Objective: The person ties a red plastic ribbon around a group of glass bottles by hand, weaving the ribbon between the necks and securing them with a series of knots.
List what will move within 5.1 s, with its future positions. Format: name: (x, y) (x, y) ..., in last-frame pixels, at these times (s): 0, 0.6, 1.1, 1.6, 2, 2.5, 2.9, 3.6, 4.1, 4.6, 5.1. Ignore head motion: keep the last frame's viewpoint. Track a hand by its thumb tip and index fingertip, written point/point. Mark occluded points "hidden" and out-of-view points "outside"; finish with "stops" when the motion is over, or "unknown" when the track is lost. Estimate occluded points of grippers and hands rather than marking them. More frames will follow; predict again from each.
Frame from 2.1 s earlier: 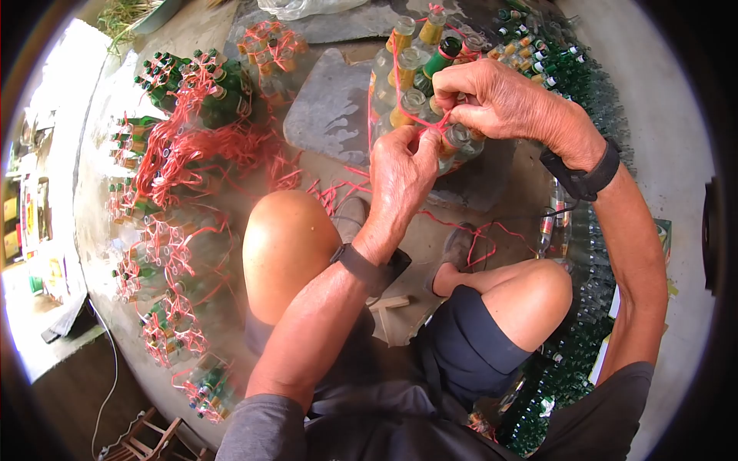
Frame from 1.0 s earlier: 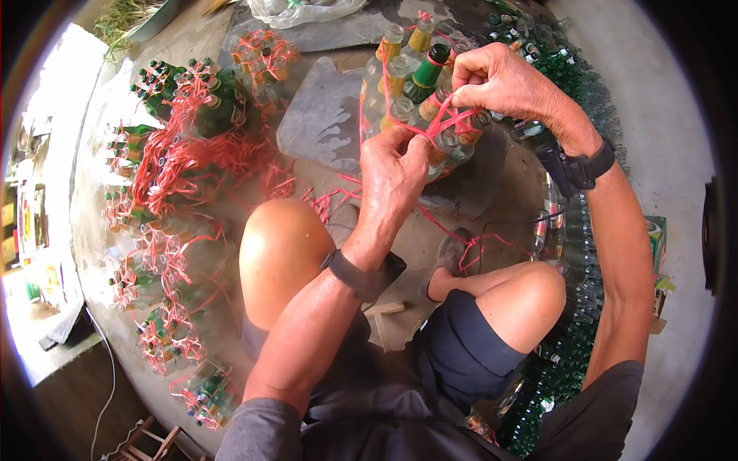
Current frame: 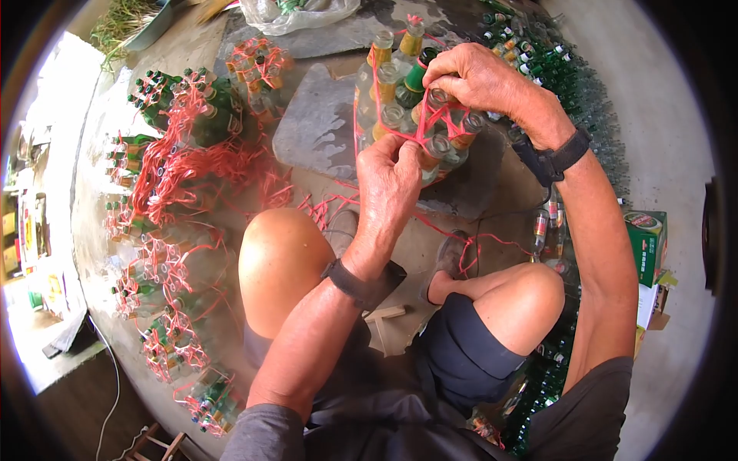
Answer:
bundle of glass bottles: (413, 104) (413, 104) (412, 105) (413, 106) (413, 105) (415, 104) (415, 105) (415, 108) (420, 111) (416, 115) (411, 123)
red plastic ribbon: (420, 136) (414, 139) (400, 140) (395, 138) (397, 135) (414, 125) (401, 123) (399, 125) (403, 123) (405, 124) (422, 128)
left hand: (416, 146)/(426, 150) (406, 152)/(412, 152) (393, 152)/(399, 155) (381, 147)/(386, 152) (381, 146)/(379, 150) (402, 102)/(397, 101) (398, 91)/(393, 91) (376, 100)/(375, 98) (377, 99)/(369, 97) (375, 102)/(377, 109) (392, 121)/(378, 130)
right hand: (438, 85)/(432, 81) (445, 95)/(437, 92) (421, 136)/(444, 82) (416, 136)/(437, 87) (419, 137)/(440, 87) (421, 134)/(437, 89) (428, 126)/(441, 107) (424, 127)/(442, 101) (441, 154)/(486, 115) (455, 154)/(471, 126) (471, 126)/(483, 120)

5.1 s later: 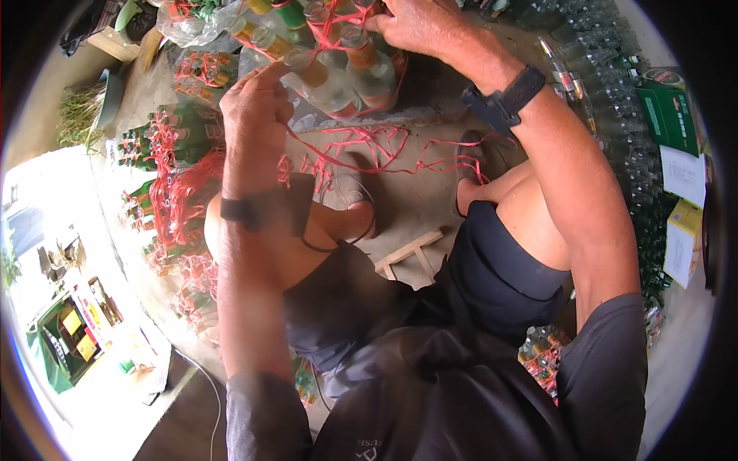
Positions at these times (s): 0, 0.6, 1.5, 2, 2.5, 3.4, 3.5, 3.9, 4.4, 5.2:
bundle of glass bottles: (323, 48) (317, 50) (307, 50) stops
red plastic ribbon: (314, 48) (312, 68) (309, 68) (307, 68) (311, 64) (315, 62) (315, 61) (318, 62) (318, 57) (315, 51)
left hand: (283, 61)/(266, 79) (308, 69)/(312, 80) (308, 71)/(320, 78) (309, 72)/(321, 86) (311, 70)/(326, 88) (312, 61)/(325, 72) (313, 61)/(327, 72) (320, 61)/(333, 69) (317, 62)/(336, 68) (312, 54)/(332, 70)
right hand: (374, 17)/(387, 4) outside (318, 53)/(315, 65) (320, 54)/(314, 69) (319, 53)/(326, 45) (323, 38)/(322, 31) (319, 37)/(314, 33) (311, 46)/(313, 32) (321, 19)/(329, 3) outside

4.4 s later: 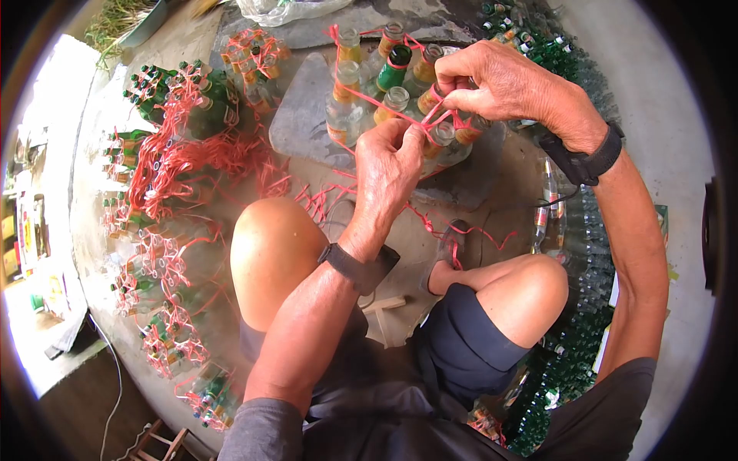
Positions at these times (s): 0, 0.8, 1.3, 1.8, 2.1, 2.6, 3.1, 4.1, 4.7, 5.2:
red plastic ribbon: (423, 124) (425, 118) (418, 127) (416, 130) (411, 136) (403, 134) (395, 133) (402, 112) stops
left hand: (418, 127)/(422, 138) (426, 121)/(427, 142) (412, 128)/(415, 136) (407, 142)/(407, 145) (400, 149)/(400, 151) (392, 144)/(392, 145) (375, 144)/(372, 143) (387, 77)/(379, 69) (360, 89)/(354, 87) (382, 111)/(371, 110)
right hand: (454, 100)/(465, 90) (450, 73)/(460, 64) (450, 75)/(450, 74) (453, 77)/(445, 78) (456, 82)/(451, 80) (427, 127)/(449, 93) (429, 123)/(446, 91) (427, 121)/(445, 84) (423, 123)/(442, 87) (445, 111)/(440, 71)

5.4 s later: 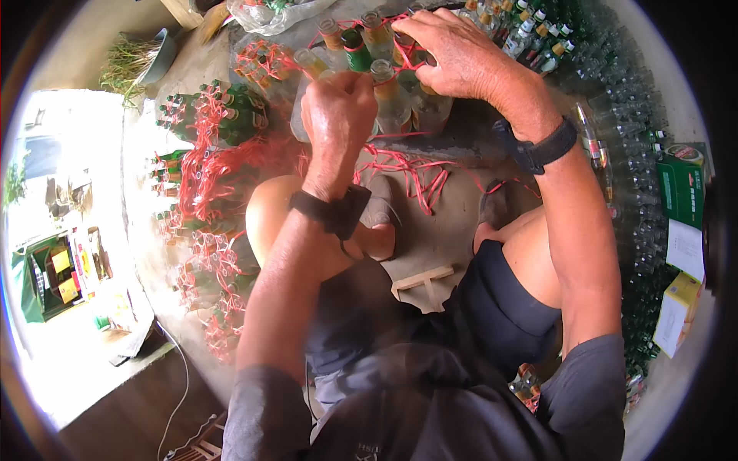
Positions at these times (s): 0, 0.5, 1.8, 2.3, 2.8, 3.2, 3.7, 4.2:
bundle of glass bottles: (376, 76) (373, 75) (359, 72) stops
red plastic ribbon: (381, 81) (367, 87) (356, 93) (358, 91) (358, 86) (357, 86) (357, 83) (364, 79)
left hand: (366, 78)/(356, 80) (363, 92)/(363, 89) (354, 93)/(367, 107) (356, 93)/(372, 110) (362, 89)/(377, 118) (360, 89)/(374, 107) (363, 95)/(375, 115) (369, 89)/(384, 101)
right hand: (422, 57)/(406, 30) (431, 62)/(400, 22) (378, 81)/(364, 84) (378, 82)/(370, 88) (372, 74)/(371, 69) (367, 62)/(366, 53) (379, 57)/(370, 45) (367, 46)/(371, 35)

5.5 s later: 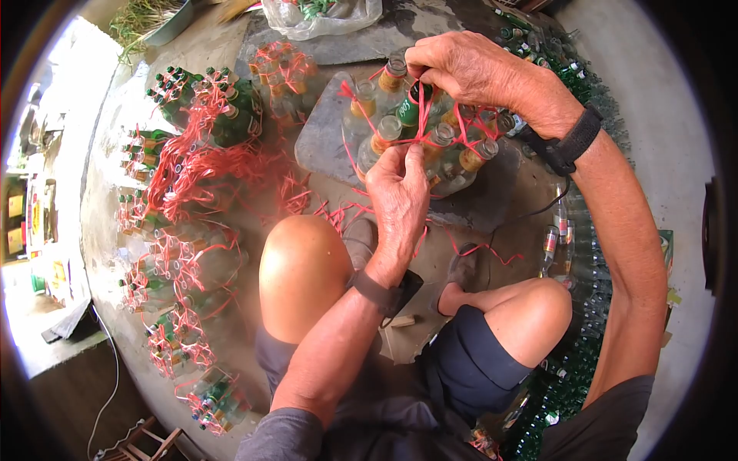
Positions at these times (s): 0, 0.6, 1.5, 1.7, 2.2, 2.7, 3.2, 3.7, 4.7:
red plastic ribbon: (419, 138) (419, 139) (414, 152) (411, 152) (407, 157) (401, 166) (403, 163) (399, 130) (384, 122)
left hand: (418, 144)/(427, 143) (417, 146)/(427, 153) (411, 169)/(419, 173) (406, 171)/(413, 174) (404, 176)/(410, 179) (397, 188)/(401, 189) (397, 184)/(396, 182) (376, 123)/(374, 122) (360, 107)/(354, 105)
right hand: (425, 80)/(424, 70) (417, 76)/(418, 74) (433, 76)/(413, 78) (426, 76)/(410, 74) (424, 143)/(419, 76) (427, 135)/(421, 81) (423, 133)/(420, 82) (418, 134)/(415, 86) (413, 125)/(416, 85)

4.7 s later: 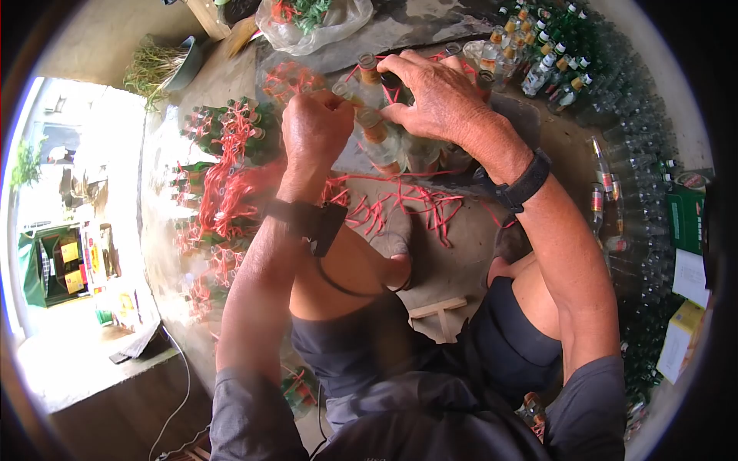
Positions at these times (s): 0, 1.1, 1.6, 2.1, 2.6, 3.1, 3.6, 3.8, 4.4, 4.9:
bundle of glass bottles: (408, 114) (421, 111) (424, 114) (423, 108) stops
red plastic ribbon: (371, 112) (397, 130) (413, 134) (406, 130) (406, 130) (404, 125) (410, 125) (411, 124) stops
left hand: (344, 105)/(342, 105) (393, 137)/(394, 133) (414, 140)/(422, 139) (405, 134)/(408, 148) (407, 132)/(406, 144) (408, 128)/(409, 148) (411, 130)/(416, 148) (412, 131)/(417, 147) (415, 129)/(420, 142) (411, 131)/(421, 138)
right hand: (392, 107)/(383, 71) (449, 98)/(401, 71) (454, 86)/(406, 68) (426, 114)/(421, 116) (426, 117)/(414, 129) (419, 122)/(430, 119) (437, 98)/(430, 98) (431, 95)/(427, 95) (424, 86)/(427, 79) (419, 92)/(424, 91)

